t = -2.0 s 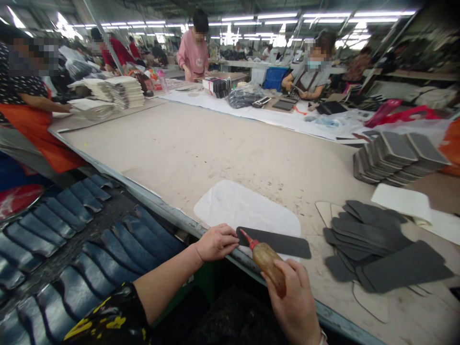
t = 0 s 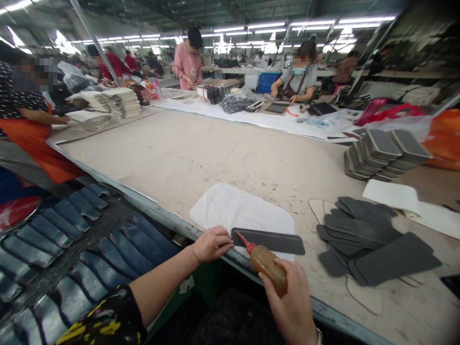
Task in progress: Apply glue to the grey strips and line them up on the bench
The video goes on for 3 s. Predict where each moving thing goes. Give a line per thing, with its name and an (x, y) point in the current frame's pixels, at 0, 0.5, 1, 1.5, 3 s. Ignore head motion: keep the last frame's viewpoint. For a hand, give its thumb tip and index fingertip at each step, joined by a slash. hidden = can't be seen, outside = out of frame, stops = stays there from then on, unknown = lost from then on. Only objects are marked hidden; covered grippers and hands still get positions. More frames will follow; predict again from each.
glue bottle with red nozzle: (267, 267) (266, 276) (324, 295) (291, 282) (325, 298)
right hand: (266, 273)/(275, 261) (266, 285)/(275, 272) (322, 302)/(339, 293) (291, 292)/(301, 279) (323, 305)/(340, 297)

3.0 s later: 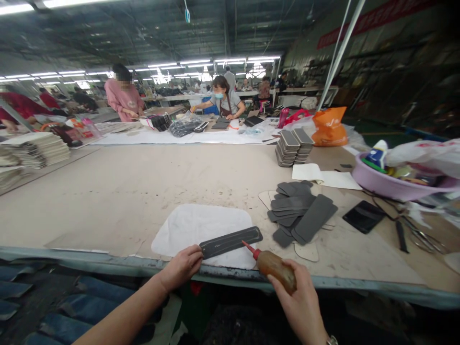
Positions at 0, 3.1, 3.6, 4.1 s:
grey strip: (231, 241) (243, 167) stops
glue bottle with red nozzle: (275, 268) hidden (368, 258) (378, 251)
left hand: (201, 259)/(205, 262) (245, 176)/(245, 178) (245, 177)/(245, 175) (283, 190)/(281, 190)

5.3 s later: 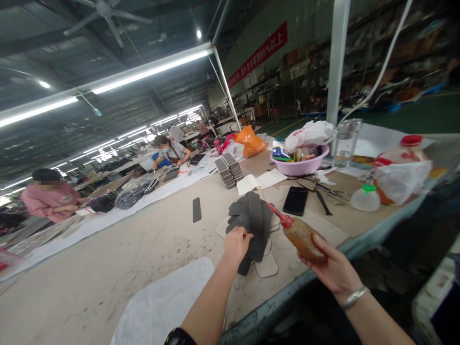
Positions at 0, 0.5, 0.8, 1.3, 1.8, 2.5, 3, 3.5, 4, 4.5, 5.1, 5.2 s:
grey strip: (256, 226) (227, 248) (194, 305) (188, 311) stops
glue bottle with red nozzle: (303, 239) (299, 242) (289, 259) (205, 332) outside (225, 296) (199, 332) outside (221, 319) (203, 334) (230, 295) (229, 290)
left hand: (250, 235)/(247, 239) (207, 262)/(206, 259) (167, 325)/(171, 321) outside outside outside outside outside outside outside outside outside
right hand: (313, 237)/(308, 229) (306, 242)/(301, 231) (292, 255)/(288, 242) (201, 341)/(210, 307) outside/(177, 344) (222, 304)/(230, 282) (198, 344)/(204, 314) outside (218, 329)/(225, 303) (207, 344)/(206, 320) (227, 304)/(234, 280) (225, 299)/(234, 276)

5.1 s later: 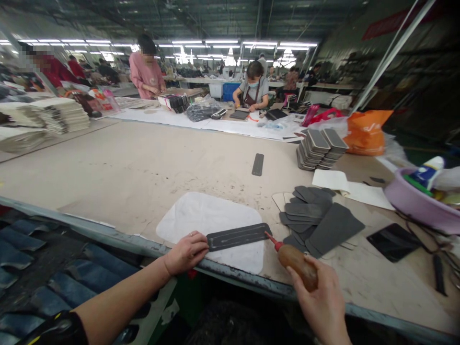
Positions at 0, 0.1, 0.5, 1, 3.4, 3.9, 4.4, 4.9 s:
grey strip: (239, 236) (239, 236) (239, 236) (232, 233) (242, 164) (246, 164) stops
glue bottle with red nozzle: (296, 265) (298, 261) (298, 259) (285, 272) hidden hidden (432, 298) (444, 297)
left hand: (207, 250)/(211, 251) (207, 250)/(211, 250) (207, 249)/(211, 250) (207, 250)/(212, 251) (244, 170)/(242, 172) (249, 174)/(247, 176) (252, 172)/(251, 172) (329, 234)/(319, 224)
right hand: (293, 269)/(307, 258) (294, 265)/(308, 254) (293, 263)/(307, 252) (283, 278)/(294, 265) unknown

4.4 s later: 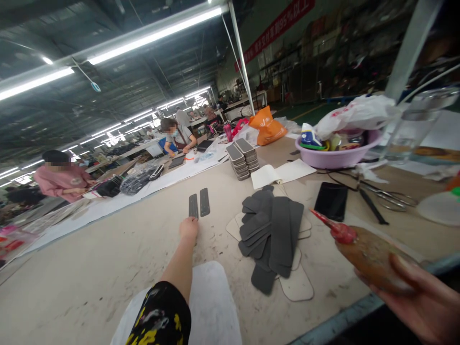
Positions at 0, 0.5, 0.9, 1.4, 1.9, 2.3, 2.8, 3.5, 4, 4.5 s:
grey strip: (281, 233) (281, 233) (282, 233) (258, 251) (200, 325) (197, 330) stops
glue bottle with red nozzle: (374, 258) (374, 259) (388, 266) (381, 272) (324, 313) outside outside (239, 332) outside outside
left hand: (195, 220)/(196, 220) (277, 247)/(268, 239) (278, 248)/(273, 242) (244, 263)/(243, 257) outside/(166, 337) outside outside outside outside outside
right hand: (389, 256)/(373, 241) (390, 258)/(372, 240) (415, 266)/(394, 246) (403, 273)/(384, 251) (334, 323)/(325, 284) outside/(230, 344) outside outside/(245, 310) outside/(228, 340) outside

